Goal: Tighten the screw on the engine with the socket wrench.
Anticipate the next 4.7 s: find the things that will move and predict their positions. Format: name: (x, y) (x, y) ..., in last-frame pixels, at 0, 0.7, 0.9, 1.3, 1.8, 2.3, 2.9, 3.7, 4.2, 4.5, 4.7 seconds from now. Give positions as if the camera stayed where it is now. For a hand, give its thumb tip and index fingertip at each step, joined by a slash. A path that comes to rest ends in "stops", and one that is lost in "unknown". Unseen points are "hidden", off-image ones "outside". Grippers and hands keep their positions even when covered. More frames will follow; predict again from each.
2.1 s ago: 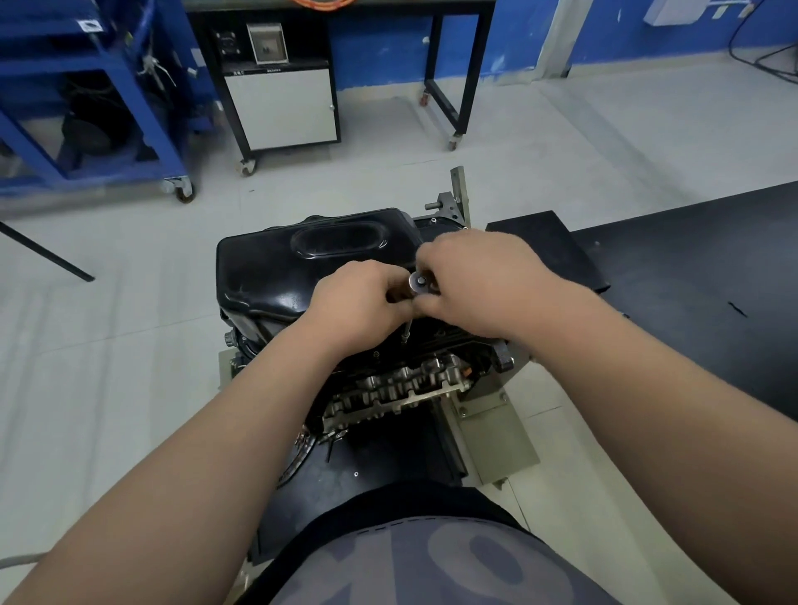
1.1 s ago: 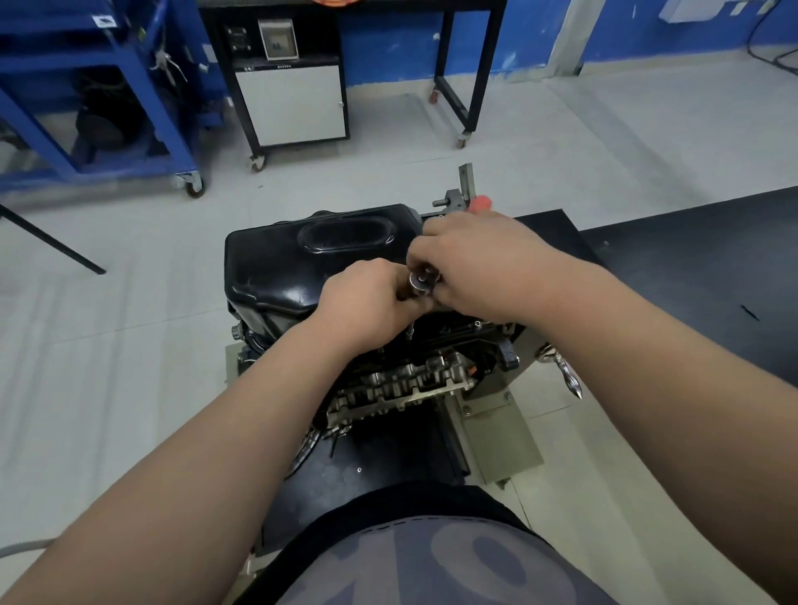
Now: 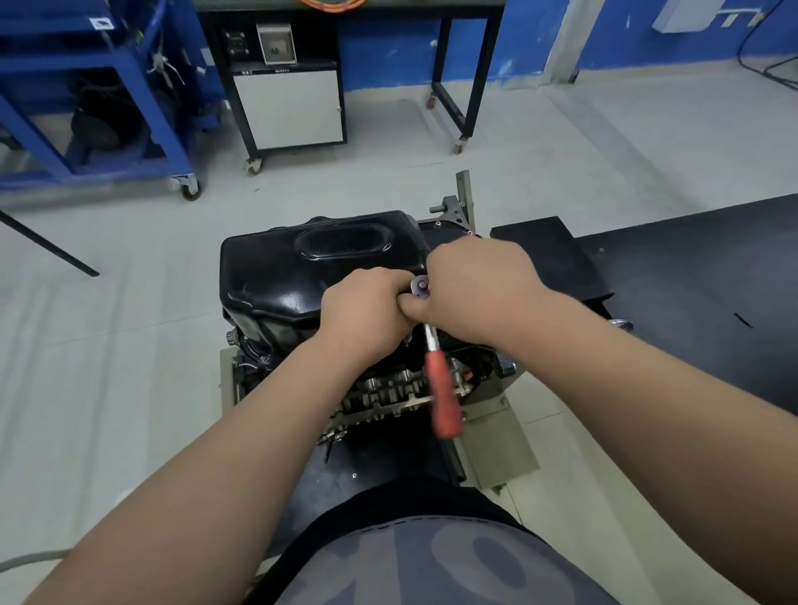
red-handled ratchet wrench: (435, 358) (421, 286) (448, 355) (482, 340) (423, 291) (474, 294) (559, 257) (598, 281) (596, 279) (578, 275) hidden
steel socket extension bar: hidden (409, 335) (409, 334) (410, 332) (410, 330) (408, 331) (498, 308) (499, 325) (498, 324) (490, 317) (485, 307)
left hand: (406, 302)/(402, 309) (428, 300)/(404, 299) (411, 299)/(405, 300) (417, 298)/(407, 297) (402, 311)/(405, 307) (395, 390)/(398, 373) (448, 346)/(458, 344) (460, 332)/(471, 337) (455, 337)/(472, 331) (453, 334)/(474, 330) (453, 327)/(470, 323)
right hand: (411, 287)/(448, 292) (412, 293)/(414, 273) (407, 287)/(453, 287) (407, 285)/(447, 284) (410, 288)/(439, 284) (401, 301)/(402, 295) (531, 268)/(545, 274) (529, 304)/(525, 300) (534, 310)/(525, 302) (518, 302)/(508, 295) (508, 290)/(485, 287)

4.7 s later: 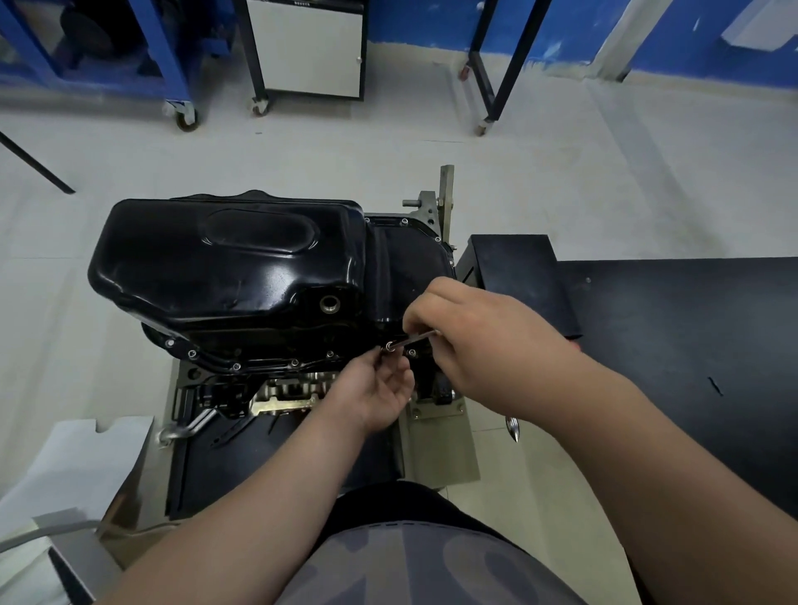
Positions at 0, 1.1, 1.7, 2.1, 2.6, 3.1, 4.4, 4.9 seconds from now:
red-handled ratchet wrench: hidden hidden (416, 376) (466, 365) (374, 382) (391, 374) (405, 298) (408, 292)
steel socket extension bar: (414, 339) hidden hidden (381, 357) hidden hidden (369, 356) (370, 353)
left hand: (387, 345)/(405, 347) (387, 318)/(372, 318) (384, 316)/(375, 318) (403, 312)/(391, 321) (388, 315)/(386, 319) (384, 312)/(381, 325) (397, 313)/(379, 325) (399, 318)/(383, 328)
right hand: (426, 337)/(402, 326) (386, 285)/(393, 273) (365, 298)/(424, 298) (386, 290)/(436, 290) (373, 291)/(433, 304) (375, 289)/(430, 305) (386, 300)/(419, 300) (395, 301)/(410, 289)

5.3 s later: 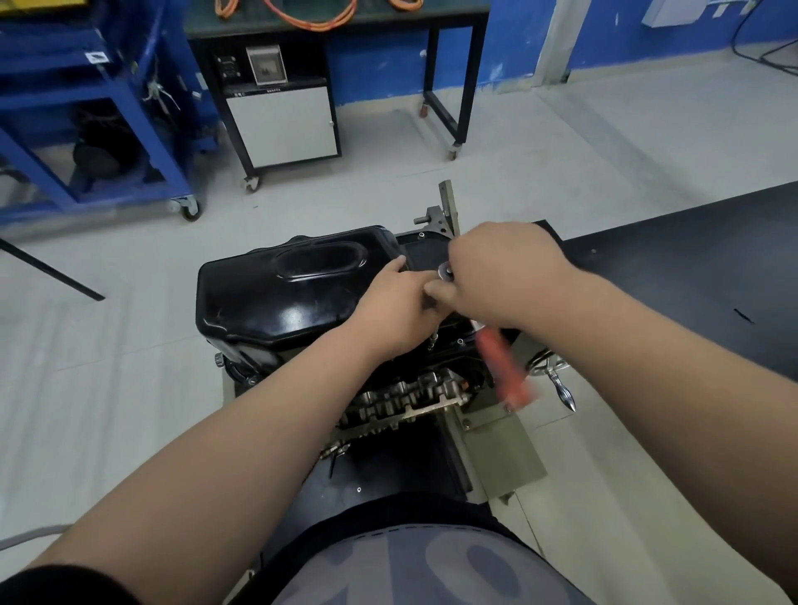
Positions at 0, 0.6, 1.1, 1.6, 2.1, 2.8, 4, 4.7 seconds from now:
red-handled ratchet wrench: (486, 336) (448, 275) (486, 335) (501, 333) (446, 278) (445, 282) (422, 333) (443, 278)
left hand: (440, 294)/(435, 303) (444, 296)/(435, 306) (440, 293)/(440, 304) (442, 296)/(439, 303) (452, 293)/(440, 304) (446, 295)/(434, 312) (441, 293)/(468, 308) (447, 296)/(441, 305)
right hand: (430, 275)/(464, 274) (438, 278)/(462, 272) (434, 279)/(470, 278) (433, 278)/(466, 275) (442, 282)/(448, 266) (435, 282)/(443, 272) (425, 271)/(478, 274) (436, 284)/(453, 271)

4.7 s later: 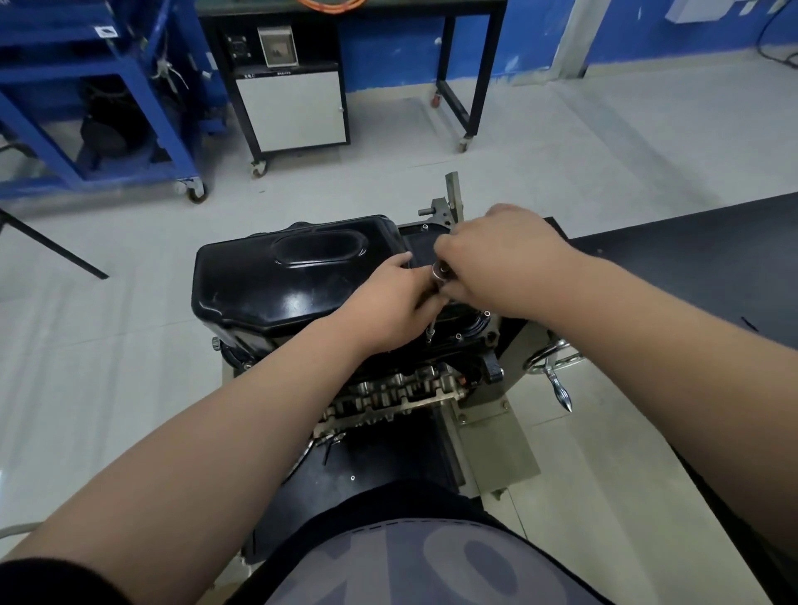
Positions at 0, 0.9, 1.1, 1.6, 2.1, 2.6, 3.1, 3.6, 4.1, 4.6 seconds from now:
red-handled ratchet wrench: (443, 271) (447, 282) (439, 344) (443, 272) (479, 336) (441, 281) (450, 286) (533, 265) (576, 297) outside
steel socket extension bar: (431, 328) (432, 329) (432, 328) (432, 326) (432, 331) (431, 329) (440, 309) (450, 289) (526, 299) outside
left hand: (447, 290)/(440, 299) (444, 295)/(435, 303) (440, 295)/(437, 303) (443, 292)/(434, 303) (441, 289)/(441, 297) (452, 287)/(442, 299) (443, 294)/(432, 306) (455, 292)/(443, 304) (514, 249)/(538, 263) outside
right hand: (435, 277)/(453, 264) (439, 278)/(451, 269) (433, 277)/(472, 279) (434, 278)/(461, 271) (436, 278)/(475, 279) (443, 280)/(447, 272) (433, 293)/(472, 289) (471, 223)/(474, 258) (549, 299)/(560, 292) outside

